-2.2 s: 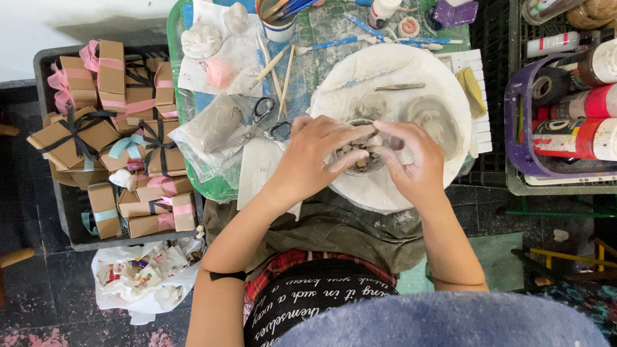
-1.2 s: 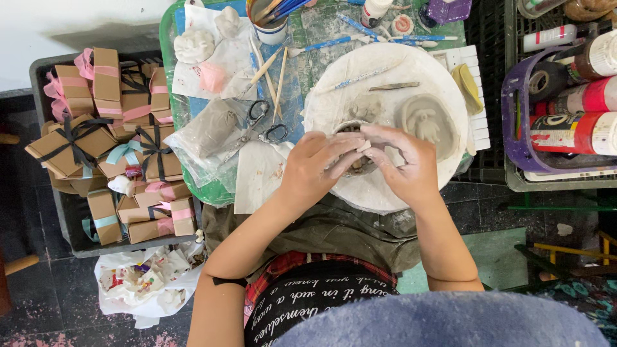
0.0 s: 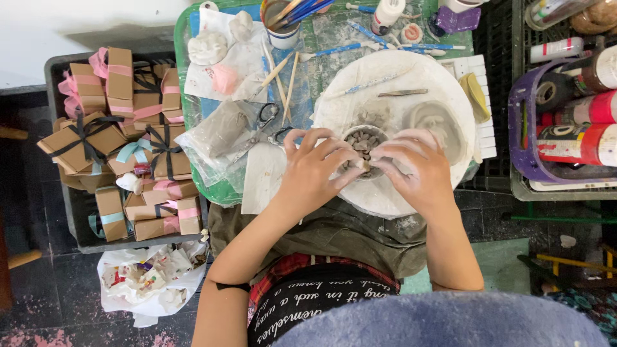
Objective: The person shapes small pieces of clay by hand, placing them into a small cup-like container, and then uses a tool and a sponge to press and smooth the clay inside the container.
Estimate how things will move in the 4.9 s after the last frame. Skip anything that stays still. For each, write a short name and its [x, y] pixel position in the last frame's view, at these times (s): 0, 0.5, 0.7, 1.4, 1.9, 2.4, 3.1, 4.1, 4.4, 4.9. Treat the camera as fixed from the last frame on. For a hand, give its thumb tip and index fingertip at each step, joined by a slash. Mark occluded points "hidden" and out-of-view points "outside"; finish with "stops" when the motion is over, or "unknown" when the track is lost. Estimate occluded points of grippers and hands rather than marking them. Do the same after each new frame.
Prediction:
stained white paper towel: [264, 177] [264, 177] [264, 177] [264, 177] [264, 177] [264, 177] [264, 177] [264, 177] [264, 177] [279, 173]
small grey clay figurine: [242, 25] [242, 25] [242, 25] [242, 25] [242, 25] [252, 28] [273, 77] [243, 34] stops
small grey clay piece: [366, 164] [369, 150] [366, 155] hidden hidden hidden hidden hidden hidden hidden
left hand: [359, 171]/[355, 159] [354, 165]/[364, 156] [359, 166]/[358, 162] [390, 198]/[395, 147] [243, 49]/[216, 13] [254, 37]/[248, 19] [279, 90]/[259, 72] [246, 48]/[235, 37] [247, 53]/[233, 27] [274, 169]/[259, 149]
right hand: [376, 163]/[379, 151] [377, 158]/[372, 143] [377, 163]/[374, 147] [411, 138]/[373, 122] [381, 141]/[368, 124] [372, 150]/[361, 138] [314, 209]/[300, 194] [333, 204]/[321, 191] [332, 189]/[330, 179] [301, 210]/[289, 192]

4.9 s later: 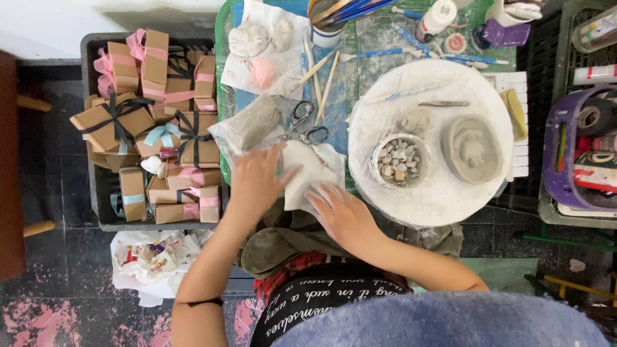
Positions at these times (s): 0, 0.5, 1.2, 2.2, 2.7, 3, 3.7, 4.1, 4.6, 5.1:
stained white paper towel: [311, 173] [301, 183] [293, 188] [294, 182] [297, 217] [297, 226] [313, 216] [307, 220] stops
black-handled scissors: [297, 130] [297, 130] [297, 130] [297, 130] [297, 130] [297, 130] [297, 130] [289, 149] [292, 135] [299, 120]
left hand: [298, 168]/[285, 147] [294, 188]/[289, 171] [280, 190]/[282, 176] [292, 213]/[290, 180] [278, 218]/[298, 210] [283, 225]/[301, 220] [302, 208]/[310, 201] stops
right hand: [320, 212]/[311, 192] [326, 191]/[312, 158] [321, 183]/[311, 169] [318, 194]/[309, 177] [326, 218]/[317, 206] [326, 224]/[320, 208] [326, 159]/[325, 125] [318, 195]/[311, 178] [307, 155]/[297, 142] [303, 165]/[303, 138]

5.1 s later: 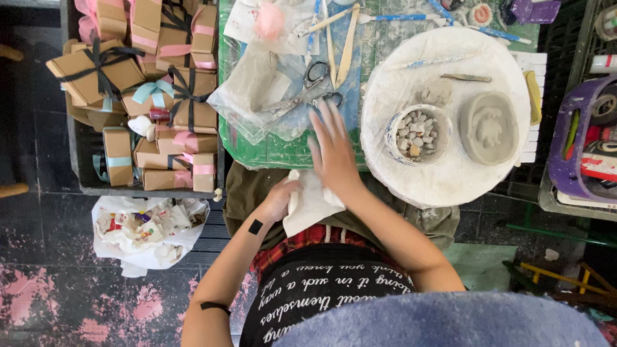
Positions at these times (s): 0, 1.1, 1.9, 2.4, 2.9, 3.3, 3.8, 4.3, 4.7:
stained white paper towel: [310, 201] [302, 209] [289, 201] [290, 203] [290, 210] [277, 206] [208, 201] [161, 243] [123, 245]
black-handled scissors: [308, 93] [297, 101] stops
left hand: [299, 187]/[305, 182] [291, 188]/[298, 185] [277, 181]/[291, 172] [276, 182]/[289, 173] [275, 196]/[295, 192] [266, 188]/[292, 174] [181, 192]/[215, 171] [155, 246]/[152, 241] [129, 250]/[113, 251]
right hand: [311, 141]/[315, 112] [303, 177]/[303, 143] [306, 169]/[292, 149] [310, 177]/[292, 159] [338, 202]/[333, 182] [301, 215]/[303, 181] [229, 213]/[211, 205] [173, 256]/[144, 242] [150, 246]/[118, 230]

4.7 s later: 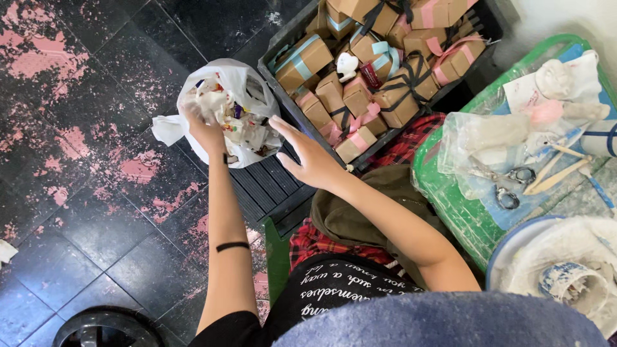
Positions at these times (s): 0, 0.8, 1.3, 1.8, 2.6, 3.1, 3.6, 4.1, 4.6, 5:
small cup of clay chunks: [574, 288] [574, 288] [574, 288] [574, 288] [574, 288] [574, 288] [574, 288] [574, 288] [582, 306] [576, 311]
stained white paper towel: [206, 104] [221, 107] hidden hidden hidden hidden hidden hidden hidden hidden
left hand: [207, 113]/[196, 102] [263, 116]/[249, 97] [445, 177]/[472, 159] [486, 237]/[488, 236] [501, 235]/[513, 239] [477, 227]/[490, 224] [413, 255]/[410, 250] [558, 310]/[578, 293] [563, 335]/outside [562, 339]/outside
right hand: [280, 157]/[272, 120] [362, 120]/[318, 113] outside outside outside outside [573, 307]/outside outside [598, 337]/outside outside

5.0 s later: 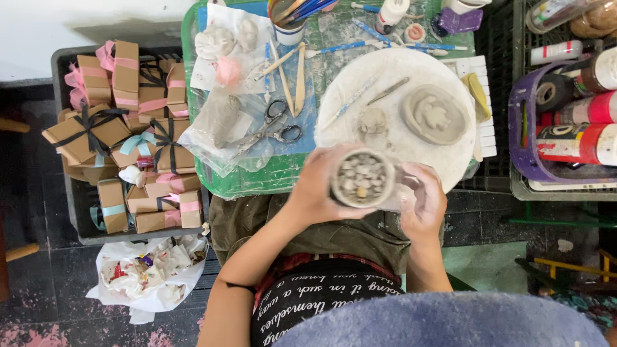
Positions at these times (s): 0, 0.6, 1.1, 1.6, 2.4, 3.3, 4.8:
small cup of clay chunks: [362, 177] [294, 161] [297, 165] [297, 165] [297, 165] [297, 165] [288, 163]
blue sculpting tool with white tips: [341, 47] [341, 47] [341, 47] [341, 47] [318, 43] [316, 146] [306, 156]
left hand: [367, 210]/[353, 148] [312, 181]/[276, 151] [269, 141]/[264, 137] [278, 101]/[266, 104] [294, 76]/[291, 72] [291, 182]/[291, 171] [307, 187]/[260, 136]
right hand: [401, 187]/[408, 163] [364, 183]/[364, 163] [392, 162]/[395, 145] [419, 130]/[425, 110] [405, 138]/[405, 117] [340, 108]/[331, 139] [294, 141]/[300, 150]

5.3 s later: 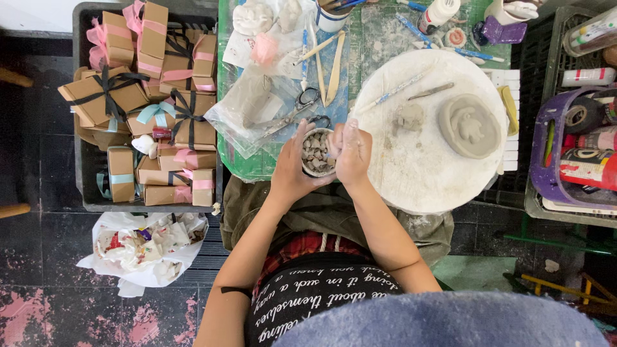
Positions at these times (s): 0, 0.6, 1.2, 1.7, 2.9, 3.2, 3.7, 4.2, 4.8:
blue sculpting tool with white tips: [351, 144] [351, 144] [364, 150] [374, 155] [343, 145] [347, 141] [357, 142] [349, 146] [353, 147]
left hand: [335, 176]/[301, 120] [337, 174]/[306, 122] [340, 171]/[309, 129] [341, 177]/[304, 135] [333, 169]/[299, 128] stops
right hand: [356, 126]/[345, 154] [351, 126]/[345, 153] [354, 131]/[347, 158] [375, 139]/[365, 164] [336, 128]/[332, 148] [342, 122]/[336, 145] [335, 127]/[333, 136] [340, 125]/[328, 151] [346, 126]/[334, 153]

